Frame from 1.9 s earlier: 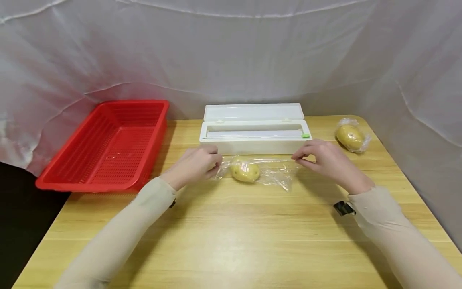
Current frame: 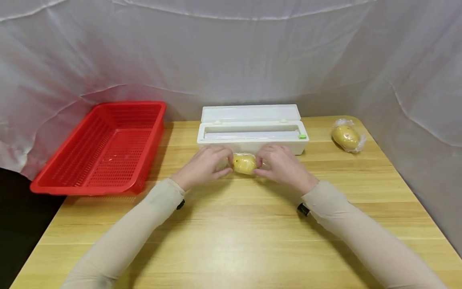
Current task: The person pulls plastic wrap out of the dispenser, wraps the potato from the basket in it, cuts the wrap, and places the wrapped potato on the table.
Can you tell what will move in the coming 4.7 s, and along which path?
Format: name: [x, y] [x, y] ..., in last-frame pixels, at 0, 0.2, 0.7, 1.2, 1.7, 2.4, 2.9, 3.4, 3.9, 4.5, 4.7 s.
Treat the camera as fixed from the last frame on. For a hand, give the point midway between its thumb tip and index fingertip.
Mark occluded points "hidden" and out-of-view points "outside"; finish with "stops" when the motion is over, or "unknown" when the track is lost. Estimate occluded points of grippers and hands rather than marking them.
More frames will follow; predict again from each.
yellow potato: [245, 164] [244, 164] [243, 167] [244, 169] stops
sheet of clear plastic wrap: [249, 160] [251, 161] [246, 164] [238, 167] [236, 170] [236, 170] [236, 170] [240, 170] [240, 171] [256, 168] [258, 169]
left hand: [233, 166] [234, 160] [230, 166] [224, 172] [219, 162] [223, 171] [222, 168] [233, 166] [233, 175] [237, 176] [237, 177]
right hand: [257, 170] [255, 166] [251, 170] [251, 172] [249, 174] [248, 174] [248, 174] [247, 174] [245, 174] [257, 170] [270, 171]

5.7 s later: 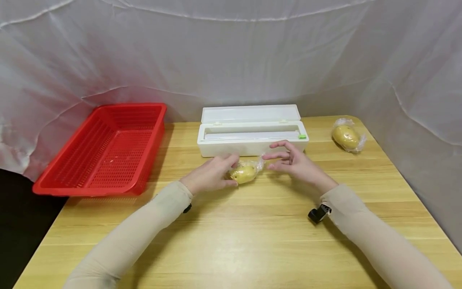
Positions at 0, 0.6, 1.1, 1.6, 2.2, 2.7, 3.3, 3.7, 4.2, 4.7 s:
yellow potato: [243, 173] [244, 174] [244, 176] [244, 177] [242, 178] [241, 172] [243, 172] [256, 174] [298, 161] [339, 155]
sheet of clear plastic wrap: [253, 168] [252, 170] [250, 173] [251, 172] [245, 173] [241, 171] [242, 169] [255, 171] [298, 159] [339, 153]
left hand: [238, 177] [239, 177] [237, 180] [237, 181] [237, 180] [236, 174] [238, 164] [244, 161] [239, 163] [233, 168]
right hand: [271, 157] [260, 169] [262, 174] [265, 168] [251, 166] [245, 174] [242, 171] [255, 171] [302, 153] [343, 150]

